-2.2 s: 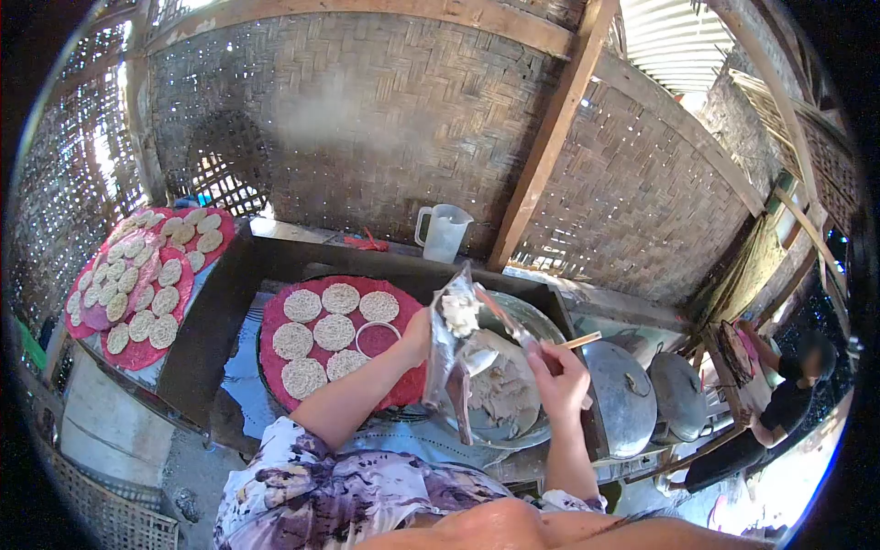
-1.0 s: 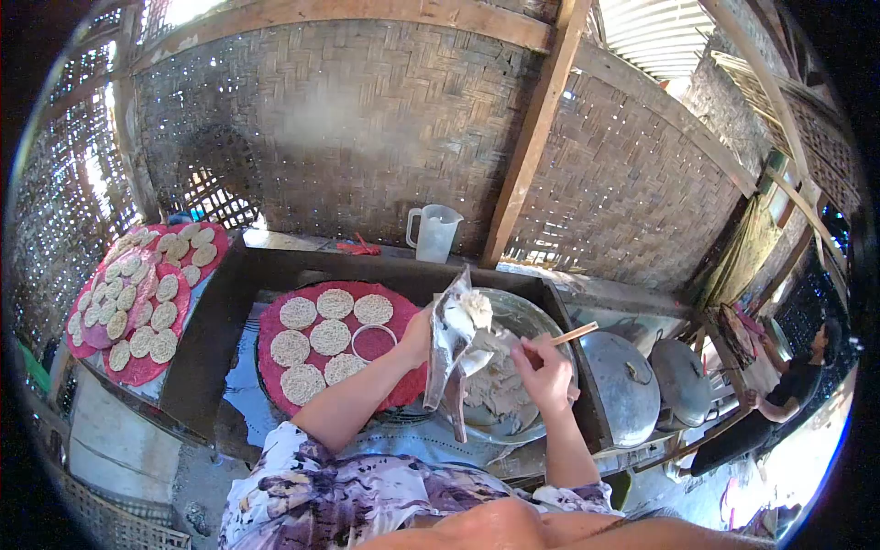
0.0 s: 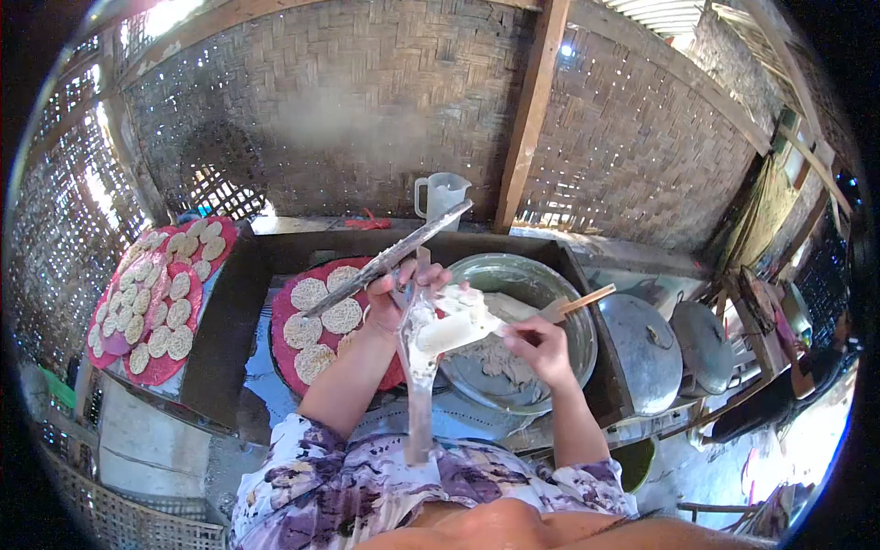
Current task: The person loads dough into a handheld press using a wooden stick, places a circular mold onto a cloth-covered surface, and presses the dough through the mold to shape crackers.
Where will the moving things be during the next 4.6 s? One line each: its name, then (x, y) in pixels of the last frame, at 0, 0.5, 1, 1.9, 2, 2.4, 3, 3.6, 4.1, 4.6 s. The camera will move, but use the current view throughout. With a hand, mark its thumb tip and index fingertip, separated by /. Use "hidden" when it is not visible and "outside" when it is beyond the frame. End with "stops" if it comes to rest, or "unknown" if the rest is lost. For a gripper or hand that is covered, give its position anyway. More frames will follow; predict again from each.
metal press barrel with flat handles: (393, 257) (387, 261) (367, 276) (307, 263) (285, 252) (317, 311) (356, 309) (342, 303) (352, 295) (382, 295)
wooden press plunger with white piston: (421, 346) (406, 353) (453, 306) (393, 284) (385, 300) (414, 302) (364, 278) (368, 271) (381, 250) (404, 268)
flat wooden dough stick: (506, 331) (489, 355) (507, 366) (549, 366) hidden hidden hidden hidden (509, 378) (509, 378)
left hand: (389, 282)/(400, 285) (369, 286)/(389, 294) (425, 302)/(406, 279) (356, 272)/(340, 246) (329, 276)/(320, 256) (333, 302)/(327, 240) (366, 325)/(368, 303) (366, 323)/(357, 294) (291, 228)/(324, 176) (316, 230)/(340, 233)
right hand: (507, 341)/(511, 328) (493, 367)/(499, 353) (512, 372)/(513, 368) (525, 349)/(537, 334) (507, 340)/(492, 326) (466, 302)/(398, 302) (379, 334)/(370, 268) (398, 323)/(398, 294) (440, 270)/(410, 320) (433, 273)/(431, 314)

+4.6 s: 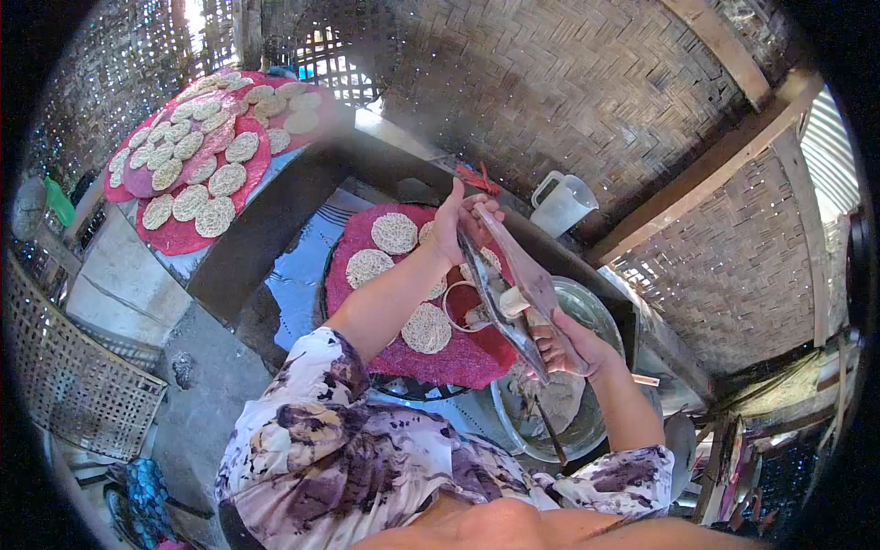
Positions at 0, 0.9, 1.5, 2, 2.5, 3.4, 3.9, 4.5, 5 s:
metal press barrel with flat handles: (492, 296) (486, 285) (476, 288) (502, 252) (365, 287) (357, 295) (354, 300) (336, 300) (410, 319)
wooden press plunger with white piston: (531, 282) (516, 274) (497, 276) (532, 246) (339, 251) (321, 263) (320, 264) (296, 272) (453, 315)
white ring mold: (467, 307) (467, 307) (467, 307) (467, 307) (468, 307) (473, 357) (403, 360) stops
left hand: (453, 179)/(480, 199) (452, 174)/(463, 198) (434, 171)/(451, 197) (501, 288)/(517, 256) (362, 251)/(364, 246) (345, 257)/(353, 255) (339, 259)/(351, 254) (327, 269)/(338, 260) (419, 325)/(415, 293)
right hand: (559, 308)/(524, 337) (538, 305)/(525, 313) (517, 311)/(514, 317) (547, 297)/(540, 280) (494, 305)/(500, 310) (502, 354)/(507, 357) (535, 319)/(539, 319) (490, 363)/(483, 359) (485, 377)/(440, 380)

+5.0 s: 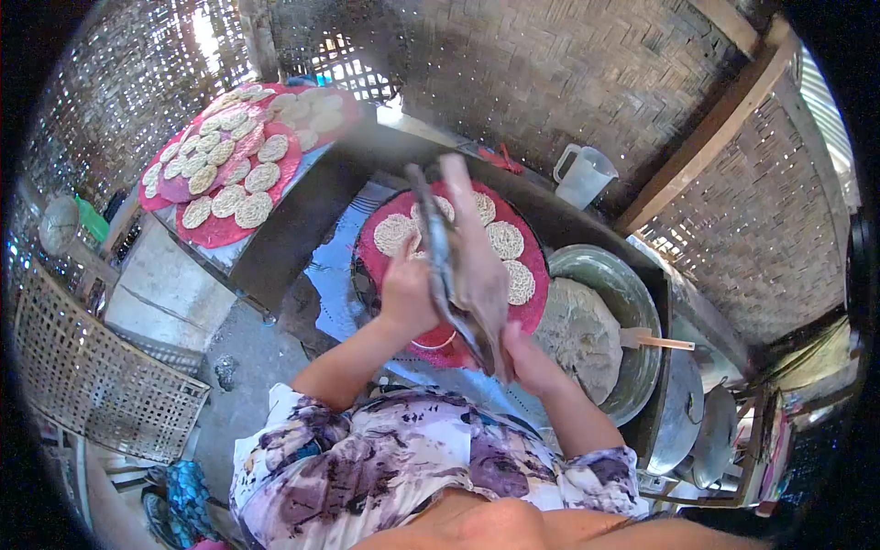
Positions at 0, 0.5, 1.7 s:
metal press barrel with flat handles: (440, 275) (438, 303) (427, 316)
wooden press plunger with white piston: (480, 268) (471, 289) (444, 303)
left hand: (450, 282)/(443, 251) (355, 189)/(409, 176) (347, 221)/(376, 227)
right hand: (513, 323)/(472, 334) (504, 300)/(483, 338) (481, 321)/(494, 350)

